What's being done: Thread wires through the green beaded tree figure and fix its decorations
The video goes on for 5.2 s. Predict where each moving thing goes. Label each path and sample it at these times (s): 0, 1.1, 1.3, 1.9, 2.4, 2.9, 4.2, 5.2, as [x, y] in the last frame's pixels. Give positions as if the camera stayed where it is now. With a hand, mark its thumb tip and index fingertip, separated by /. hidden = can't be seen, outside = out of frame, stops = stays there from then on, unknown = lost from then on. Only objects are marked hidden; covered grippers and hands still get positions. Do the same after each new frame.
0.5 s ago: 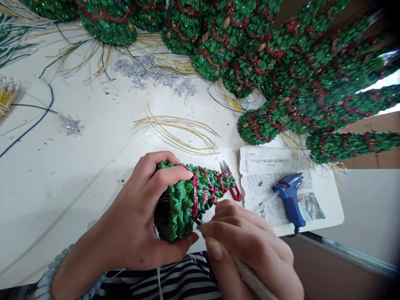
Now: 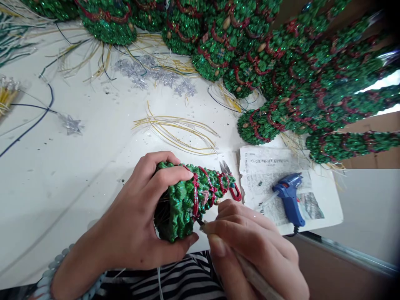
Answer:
white-handled pointed craft tool: [248, 272] [246, 278] [248, 273] [248, 269] [247, 271] [247, 271] [234, 280] [233, 286]
right hand: [213, 235]/[203, 238] [201, 240]/[202, 237] [209, 231]/[201, 240] [214, 231]/[199, 237] [213, 226]/[201, 233] [214, 232]/[204, 237] [197, 243]/[195, 237] [198, 242]/[197, 238]

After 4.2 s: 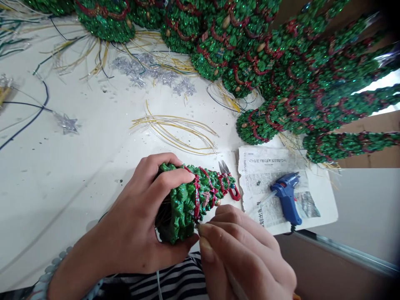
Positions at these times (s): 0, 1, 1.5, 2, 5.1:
white-handled pointed craft tool: [234, 282] [233, 287] [235, 281] hidden [326, 252]

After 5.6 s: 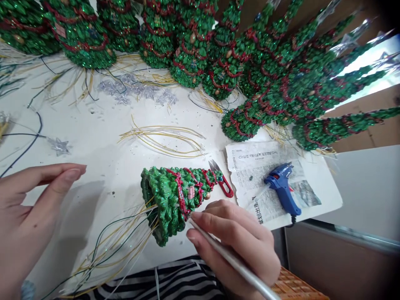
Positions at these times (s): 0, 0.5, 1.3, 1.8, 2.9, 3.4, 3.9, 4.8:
white-handled pointed craft tool: [233, 260] [222, 258] [211, 261] hidden [245, 242] [215, 256] [235, 236] [239, 251]
right hand: [190, 227]/[187, 225] [189, 228]/[185, 221] [188, 221]/[185, 217] unknown

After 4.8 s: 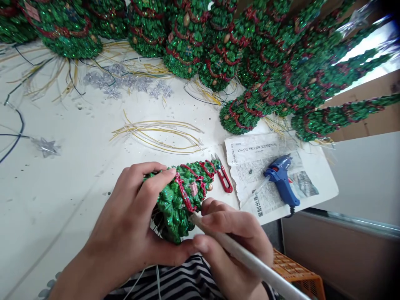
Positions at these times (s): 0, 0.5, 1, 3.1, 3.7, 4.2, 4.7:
green Christmas tree figure with red garland: [179, 194] [183, 192] [183, 190] [182, 191] [188, 191] stops
white-handled pointed craft tool: [244, 255] [276, 243] [257, 241] [250, 227] [251, 245] [248, 248] [253, 231]
left hand: [195, 234]/[175, 173] [202, 233]/[168, 179] [206, 229]/[173, 176] [142, 222]/[140, 182] [196, 217]/[188, 183] [198, 218]/[189, 183] [193, 216]/[189, 184]
right hand: [206, 244]/[199, 227] [268, 252]/[244, 232] [259, 255]/[230, 220] [228, 218]/[217, 210] [232, 235]/[224, 231] [233, 254]/[226, 238] [234, 242]/[243, 244]

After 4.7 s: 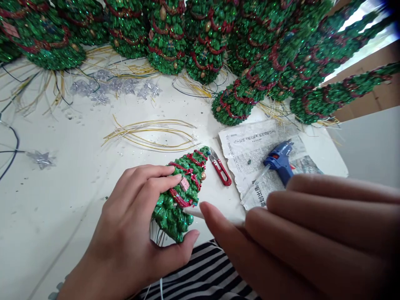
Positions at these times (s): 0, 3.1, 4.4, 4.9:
green Christmas tree figure with red garland: [179, 191] [174, 198] [171, 203] [170, 200]
white-handled pointed craft tool: [241, 223] [246, 218] [199, 191] [211, 197]
left hand: [185, 213]/[179, 181] [167, 219]/[162, 165] [168, 222]/[166, 168] [167, 225]/[162, 167]
right hand: [221, 236]/[232, 237] [232, 219]/[228, 234] [182, 182]/[226, 183] [229, 191]/[207, 202]

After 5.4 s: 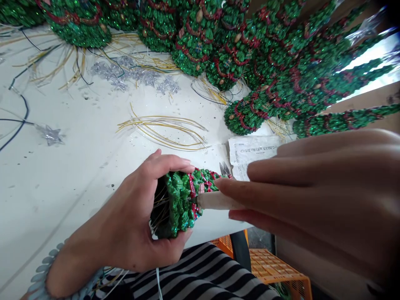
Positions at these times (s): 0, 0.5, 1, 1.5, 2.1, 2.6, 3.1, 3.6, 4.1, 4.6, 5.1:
white-handled pointed craft tool: [236, 201] [234, 185] [237, 195] [239, 211] [240, 216] [238, 219] [239, 217] [237, 217] [231, 201] [238, 201] [236, 211]
right hand: [239, 193]/[228, 199] [225, 197]/[230, 201] [227, 203]/[213, 193] [240, 212]/[233, 207] [239, 214]/[232, 207] [243, 214]/[232, 211] [241, 216]/[235, 213] [246, 218]/[233, 216] [226, 203]/[236, 217] [237, 202]/[250, 219] [254, 206]/[225, 205]

